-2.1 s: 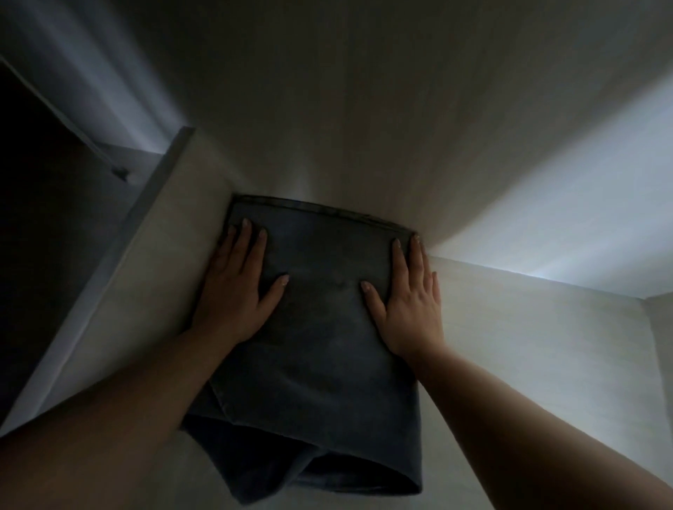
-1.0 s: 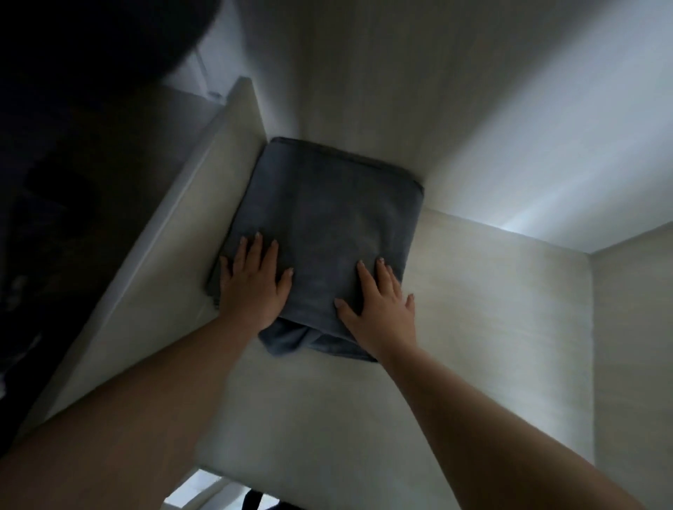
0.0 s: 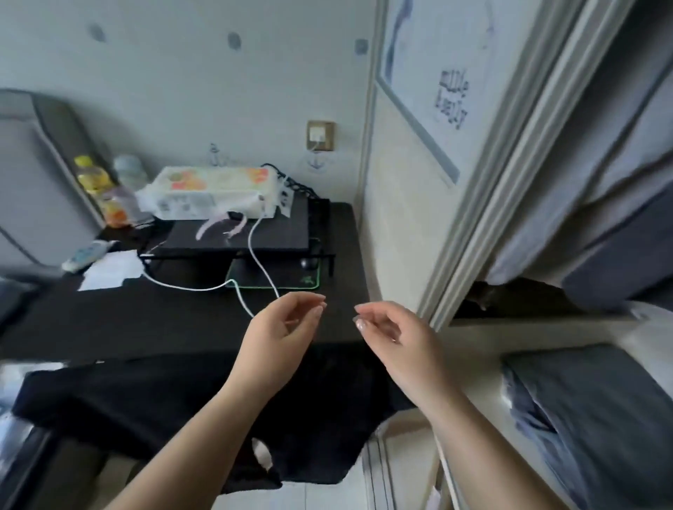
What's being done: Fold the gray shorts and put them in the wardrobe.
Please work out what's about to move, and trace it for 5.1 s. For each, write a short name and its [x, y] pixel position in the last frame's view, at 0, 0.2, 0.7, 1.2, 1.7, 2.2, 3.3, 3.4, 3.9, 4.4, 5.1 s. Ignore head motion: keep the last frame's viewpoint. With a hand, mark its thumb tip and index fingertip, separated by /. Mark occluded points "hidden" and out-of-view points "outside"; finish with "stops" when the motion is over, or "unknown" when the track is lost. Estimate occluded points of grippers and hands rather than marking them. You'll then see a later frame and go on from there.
left hand: [321, 309]/[328, 300] [190, 334]/[194, 322] outside outside outside outside outside outside outside unknown
right hand: [356, 323]/[352, 313] [239, 327]/[227, 317] outside outside outside outside outside outside outside outside outside

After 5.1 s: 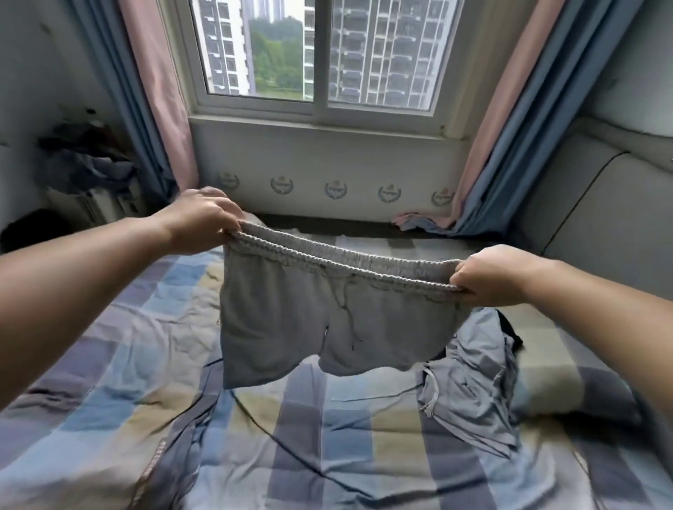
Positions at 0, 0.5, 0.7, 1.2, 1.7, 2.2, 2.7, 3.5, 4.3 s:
light gray sweat shorts with thin gray drawstring: [331, 313] [277, 478] outside [285, 503] [297, 419] [305, 421] [291, 430] [323, 430] [341, 433]
left hand: [232, 240]/[237, 237] [154, 393]/[145, 387] [122, 452]/[89, 460] [187, 416]/[164, 421] [251, 341]/[242, 348] [265, 354]/[258, 343] [234, 419]/[235, 396] [303, 468]/[305, 470] [369, 491]/[372, 472]
right hand: [449, 293]/[461, 290] [417, 430]/[401, 421] [421, 476]/[411, 470] [404, 431]/[398, 429] [366, 357]/[367, 357] [340, 351]/[342, 343] [249, 374]/[249, 362] [288, 360]/[292, 346] [377, 432]/[383, 422]

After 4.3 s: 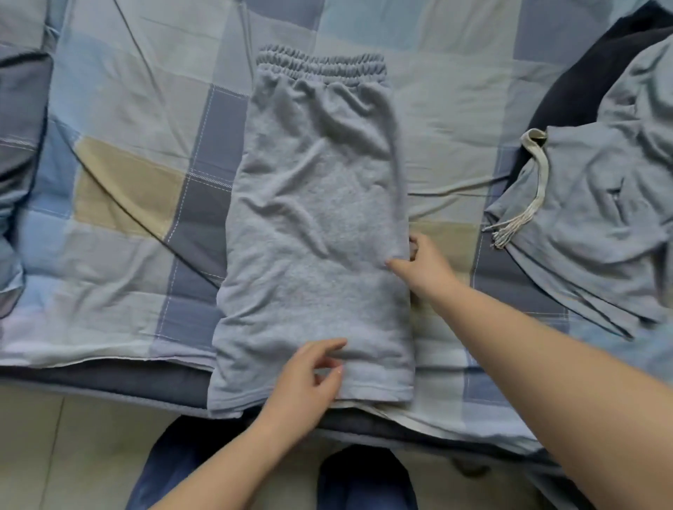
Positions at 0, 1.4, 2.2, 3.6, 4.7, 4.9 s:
light gray sweat shorts with thin gray drawstring: [318, 237] [319, 265] [312, 227] [320, 167] [303, 300] [306, 304]
left hand: [339, 366]/[351, 342] [219, 415]/[227, 427] [197, 252]/[199, 250] [220, 236]/[224, 238] [205, 356]/[188, 348] [249, 322]/[243, 296]
right hand: [382, 257]/[400, 237] [392, 406]/[396, 429] [428, 264]/[430, 254] [410, 246]/[414, 246] [402, 364]/[406, 363] [356, 324]/[365, 296]

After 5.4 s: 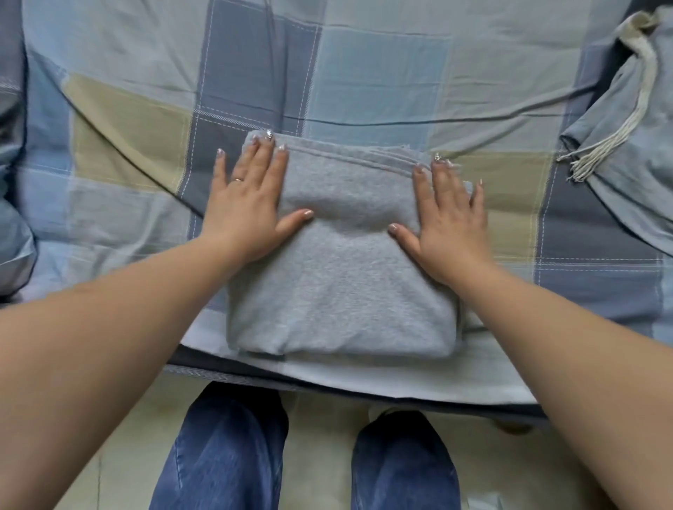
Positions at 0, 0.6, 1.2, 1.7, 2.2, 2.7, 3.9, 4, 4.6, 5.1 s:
light gray sweat shorts with thin gray drawstring: [347, 252] [348, 246] [349, 249] [492, 317] hidden hidden hidden hidden hidden hidden
left hand: [310, 209]/[279, 148] [317, 304]/[293, 251] [309, 241]/[300, 229] [372, 266]/[340, 213] unknown
right hand: [391, 225]/[419, 169] [399, 312]/[400, 270] [396, 257]/[398, 243] outside/[597, 295] unknown

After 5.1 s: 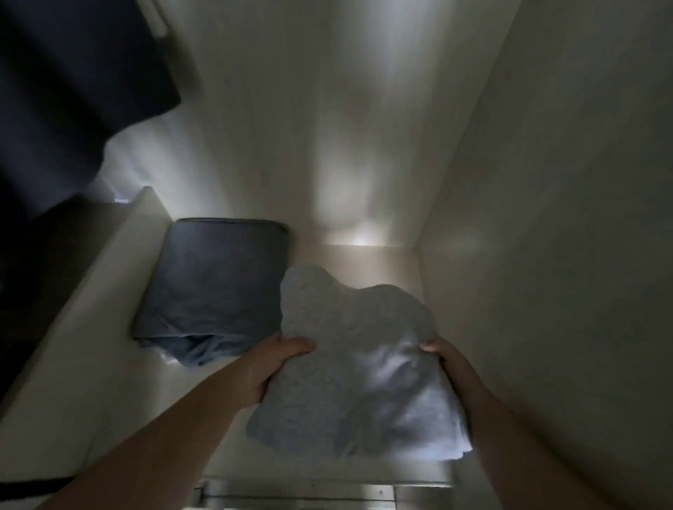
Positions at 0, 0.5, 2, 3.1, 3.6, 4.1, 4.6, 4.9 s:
light gray sweat shorts with thin gray drawstring: [357, 368] [353, 349] [365, 282] [333, 326] hidden hidden hidden hidden
left hand: [318, 340]/[321, 333] [325, 337]/[304, 321] [364, 300]/[355, 272] [134, 344]/[129, 323] unknown
right hand: [415, 351]/[394, 352] [399, 346]/[403, 333] [373, 291]/[388, 273] [185, 339]/[168, 319] unknown

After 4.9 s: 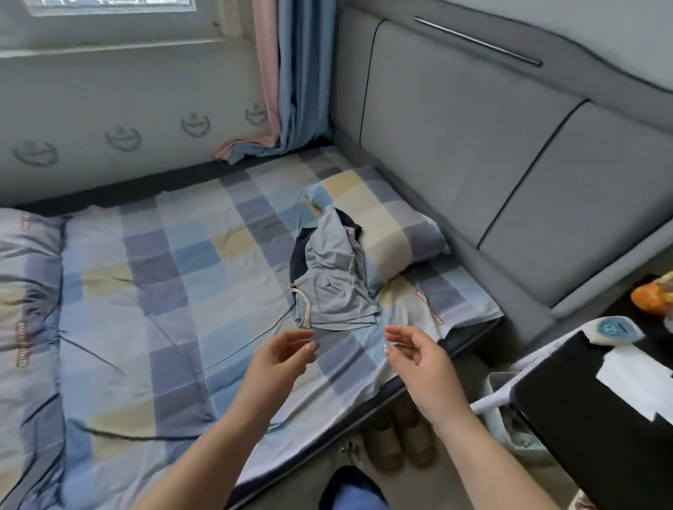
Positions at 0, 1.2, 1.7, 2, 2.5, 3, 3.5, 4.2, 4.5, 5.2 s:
gray shorts with thick cream drawstring: [336, 276] [341, 277] [335, 260] [315, 252] [213, 246] [89, 282] [66, 303] [95, 411] outside [179, 433]
left hand: [313, 344]/[317, 334] [345, 250]/[346, 239] [339, 241]/[341, 236] [317, 244]/[316, 231] [193, 193]/[195, 197] outside outside outside outside outside/[7, 433]
right hand: [381, 346]/[381, 331] [352, 250]/[349, 247] [337, 254]/[330, 256] [316, 225]/[317, 235] [237, 230]/[232, 229] [204, 199]/[185, 204] [238, 222]/[240, 228] [278, 275]/[269, 285] [297, 322]/[278, 324] [265, 310]/[257, 313]

